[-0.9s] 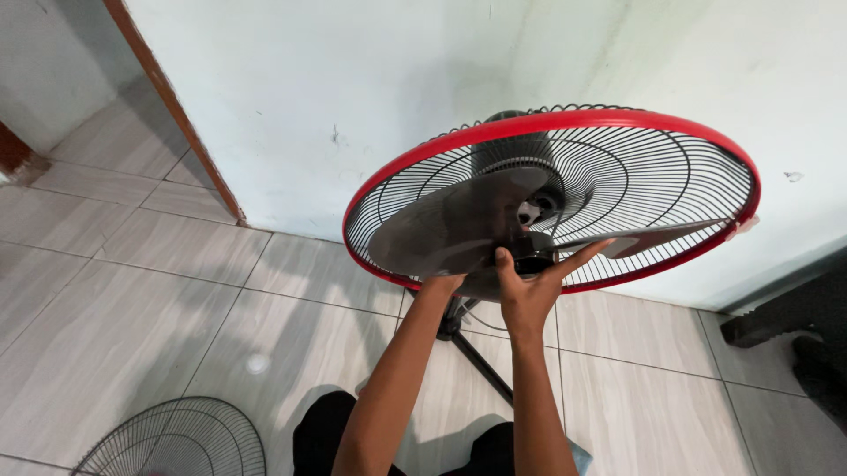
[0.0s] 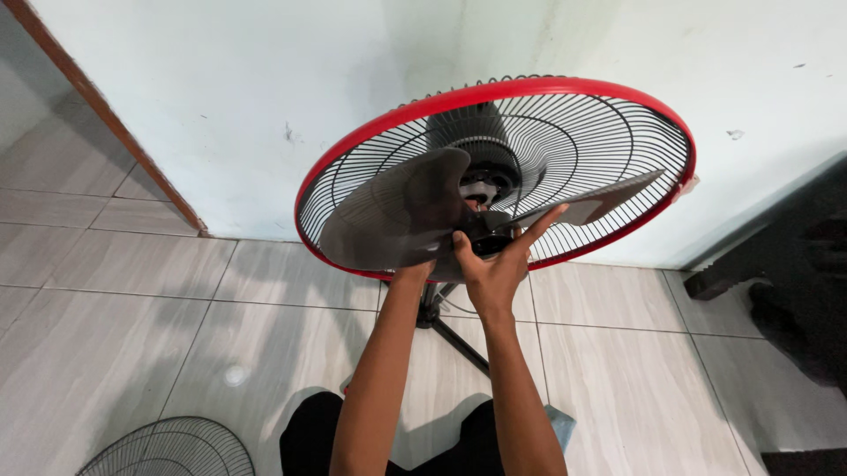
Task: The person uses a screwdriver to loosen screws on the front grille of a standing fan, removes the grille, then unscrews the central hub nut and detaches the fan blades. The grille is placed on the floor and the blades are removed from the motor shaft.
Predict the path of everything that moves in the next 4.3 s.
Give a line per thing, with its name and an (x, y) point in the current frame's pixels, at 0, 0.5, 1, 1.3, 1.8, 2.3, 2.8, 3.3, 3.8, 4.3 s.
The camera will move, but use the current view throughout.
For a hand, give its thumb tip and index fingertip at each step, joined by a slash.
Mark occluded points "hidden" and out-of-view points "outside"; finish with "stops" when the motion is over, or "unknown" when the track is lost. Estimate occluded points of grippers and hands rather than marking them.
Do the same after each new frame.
left hand: (452, 202)/(465, 190) (445, 201)/(465, 195) (450, 210)/(447, 196) (453, 223)/(450, 204) (444, 197)/(457, 179) (437, 188)/(457, 172) (443, 247)/(445, 239) (474, 263)/(463, 240) (475, 251)/(464, 236) (467, 268)/(456, 240)
right hand: (459, 236)/(567, 210) (461, 237)/(568, 211) (464, 231)/(570, 212) (467, 233)/(566, 212) (461, 237)/(564, 216) (462, 234)/(565, 215) (464, 239)/(561, 215) (485, 247)/(536, 227) (485, 251)/(532, 234) (483, 246)/(486, 245)

